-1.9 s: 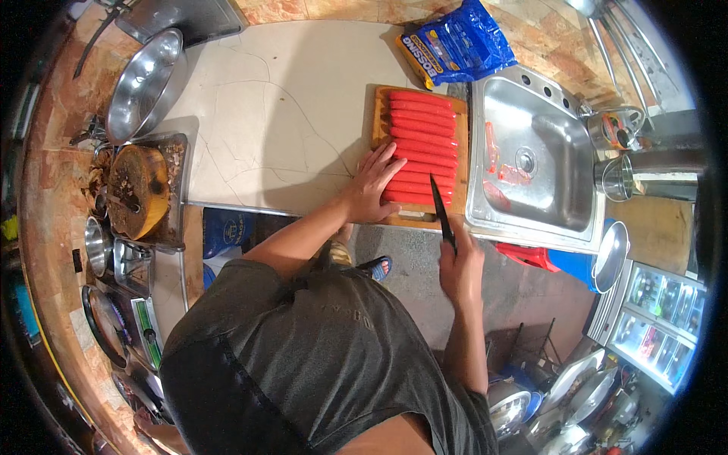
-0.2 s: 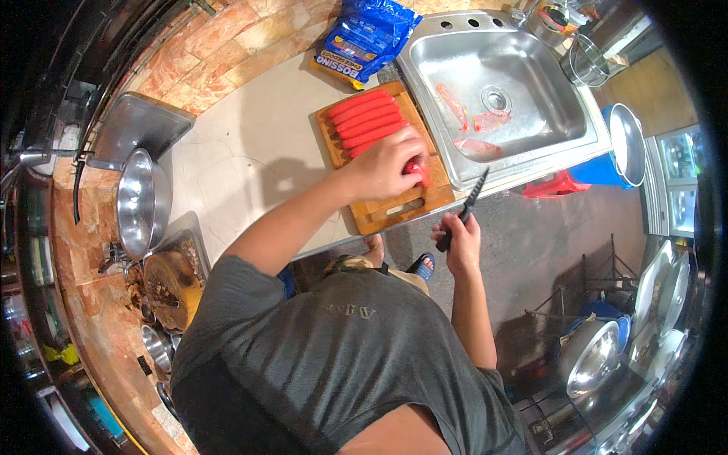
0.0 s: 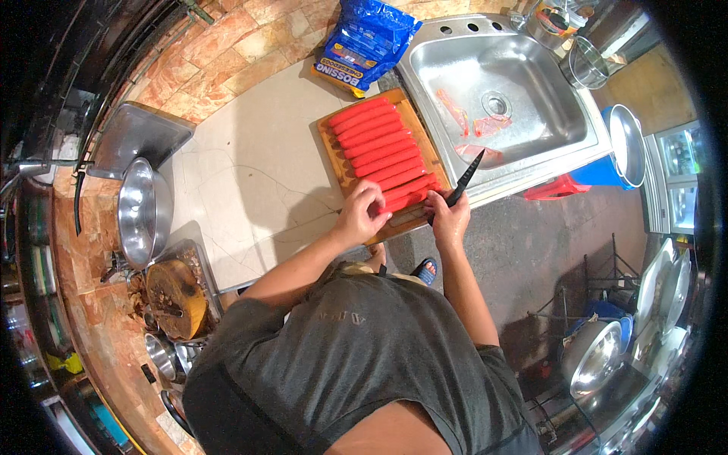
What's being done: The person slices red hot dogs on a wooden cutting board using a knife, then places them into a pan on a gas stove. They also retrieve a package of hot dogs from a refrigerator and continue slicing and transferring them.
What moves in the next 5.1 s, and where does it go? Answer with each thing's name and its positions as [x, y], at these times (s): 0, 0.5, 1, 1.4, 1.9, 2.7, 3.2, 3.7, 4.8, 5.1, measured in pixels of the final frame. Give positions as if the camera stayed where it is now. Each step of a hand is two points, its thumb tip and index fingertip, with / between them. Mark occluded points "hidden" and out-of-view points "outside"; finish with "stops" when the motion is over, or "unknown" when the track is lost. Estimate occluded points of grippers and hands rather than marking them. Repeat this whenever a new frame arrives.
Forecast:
large bunch of red hot dogs: [381, 154] [377, 149] [381, 152] [381, 155] [379, 156] [385, 163] [387, 167] [384, 158] [386, 164] [380, 157]
left hand: [386, 215]/[379, 206] [413, 187]/[418, 169] [407, 156]/[406, 150] [383, 192]/[379, 173] [410, 160]/[414, 149] [407, 154]/[413, 133] [402, 157]/[407, 139] [398, 130]/[399, 116] [394, 127]/[394, 117] [358, 113]/[355, 101]

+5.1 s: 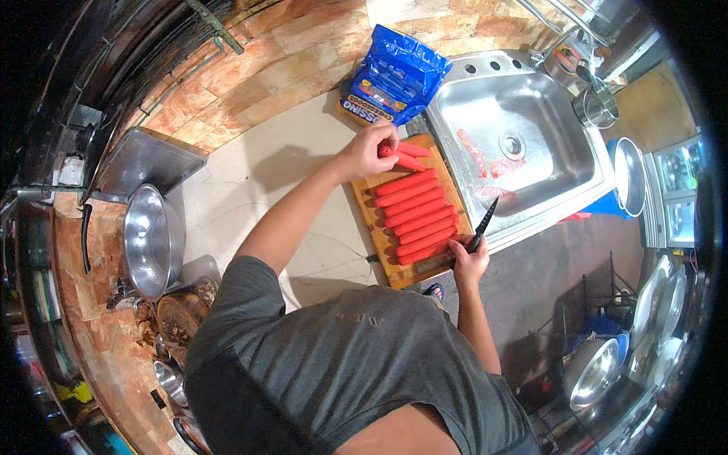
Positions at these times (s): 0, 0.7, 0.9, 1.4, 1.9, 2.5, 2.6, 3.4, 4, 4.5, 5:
black kitchen knife: [481, 229] [483, 232] [484, 231] [491, 181] [441, 138] [462, 163] [458, 166] [461, 181] [435, 151] [459, 216] [468, 225]
left hand: [393, 160]/[391, 147] [406, 153]/[416, 148] [399, 142]/[404, 134] [374, 165]/[377, 156] [373, 158]/[372, 150] [363, 179]/[348, 162] [363, 181]/[347, 164] [403, 219]/[372, 194] [456, 251]/[437, 208] [443, 239]/[423, 201] [442, 242]/[417, 200]
right hand: [455, 241]/[465, 243] [455, 245]/[465, 245] [456, 245]/[465, 245] [476, 190]/[475, 193] [429, 144]/[415, 132] [452, 171]/[447, 170] [447, 177]/[441, 175] [448, 192]/[446, 187] [447, 159]/[436, 145] [477, 227]/[465, 214] [480, 238]/[472, 219]

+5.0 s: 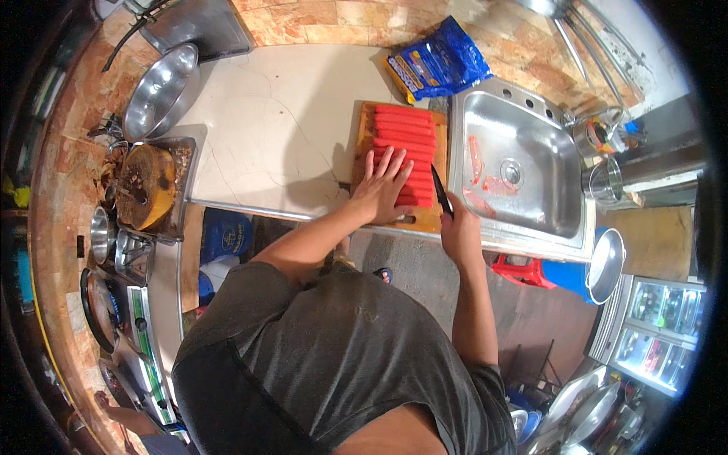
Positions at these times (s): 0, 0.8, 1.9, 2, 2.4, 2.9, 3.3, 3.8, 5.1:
black kitchen knife: [442, 197] [417, 263] [443, 241] [453, 203] [451, 155] [457, 166] stops
large bunch of red hot dogs: [405, 152] [405, 152] [405, 152] [405, 152] [405, 152] [406, 166] [402, 177] [407, 181] [407, 167]
left hand: [411, 209]/[407, 160] [391, 207]/[385, 165] [374, 205]/[369, 162] [375, 205]/[375, 160] [371, 177]/[373, 134] [409, 139]/[405, 120] [399, 162]/[398, 136] [390, 162]/[388, 142] [399, 173]/[404, 167]
right hand: [449, 215]/[448, 196] [431, 279]/[427, 261] [442, 257]/[450, 239] [447, 220]/[459, 203] [449, 172]/[459, 162] [388, 223]/[398, 232] [393, 213]/[396, 227] [400, 206]/[416, 218] [407, 169]/[414, 171]

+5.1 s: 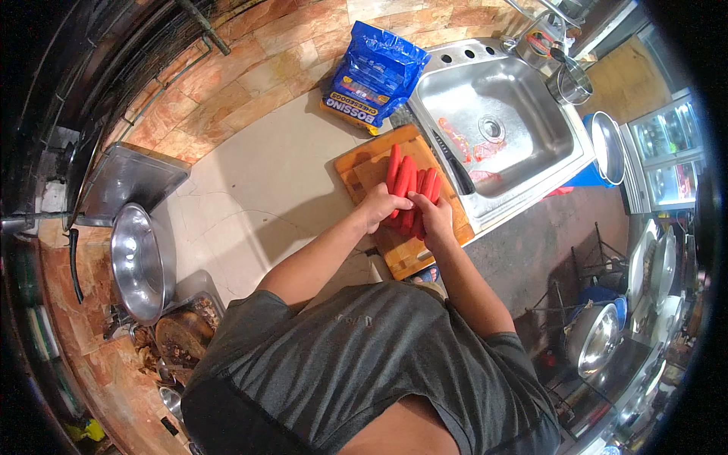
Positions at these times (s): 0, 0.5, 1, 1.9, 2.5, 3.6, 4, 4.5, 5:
large bunch of red hot dogs: [411, 193] [410, 188] [358, 238] outside outside outside outside outside outside
left hand: [408, 204]/[406, 193] [412, 226]/[399, 188] [382, 272]/[346, 243] outside outside outside outside outside outside
right hand: [412, 197]/[417, 191] [410, 209]/[413, 183] [379, 246]/[357, 220] outside [204, 442]/[206, 447] outside [223, 412]/[212, 419] [228, 383]/[212, 386] [238, 399]/[224, 403]

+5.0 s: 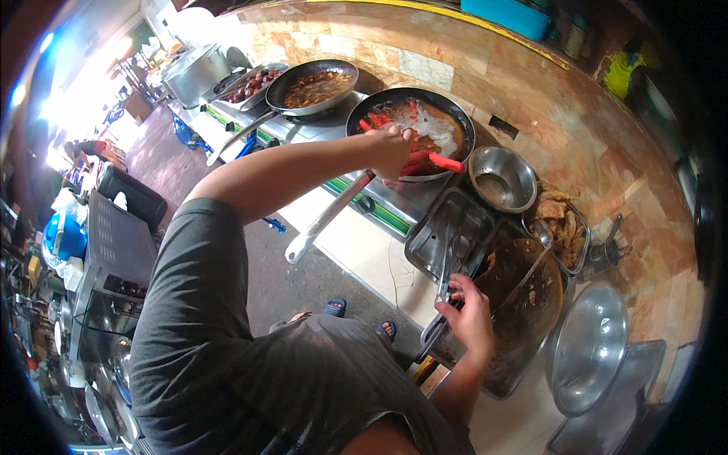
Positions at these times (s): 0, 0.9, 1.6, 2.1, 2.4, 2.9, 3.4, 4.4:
left hand: [384, 169]/[401, 139] [250, 299]/[251, 305] [313, 343]/[320, 340] outside outside outside outside unknown
right hand: [438, 305]/[454, 276] [470, 358]/[497, 359] outside outside outside unknown

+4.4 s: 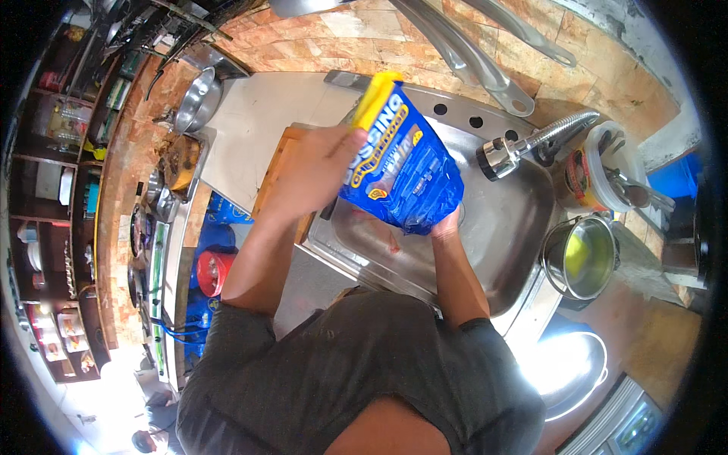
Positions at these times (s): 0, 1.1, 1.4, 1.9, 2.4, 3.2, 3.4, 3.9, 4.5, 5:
blue Bossing hot dog bag: [400, 159] [440, 166] [418, 183] [464, 211] stops
small bunch of red hot dogs: hidden [471, 244] [481, 261] [485, 270] [399, 213] [308, 182] stops
single red hot dog: hidden [386, 216] [386, 216] [391, 225] [342, 203] hidden hidden hidden hidden hidden
left hand: [361, 136]/[359, 151] [390, 139]/[400, 141] [374, 149]/[391, 152] [387, 230]/[392, 216] [365, 195]/[374, 193] [307, 220]/[304, 192] [302, 216]/[288, 176] [306, 210]/[294, 164] [301, 202]/[291, 166] [299, 176]/[297, 154]
right hand: [449, 177]/[429, 164] [487, 242]/[470, 221] [496, 265]/[487, 238] [500, 276]/[494, 247] [404, 214]/[397, 191] [311, 174]/[312, 157] [313, 171]/[317, 159] [321, 169]/[325, 156] [312, 187]/[315, 168] [312, 187]/[331, 169]

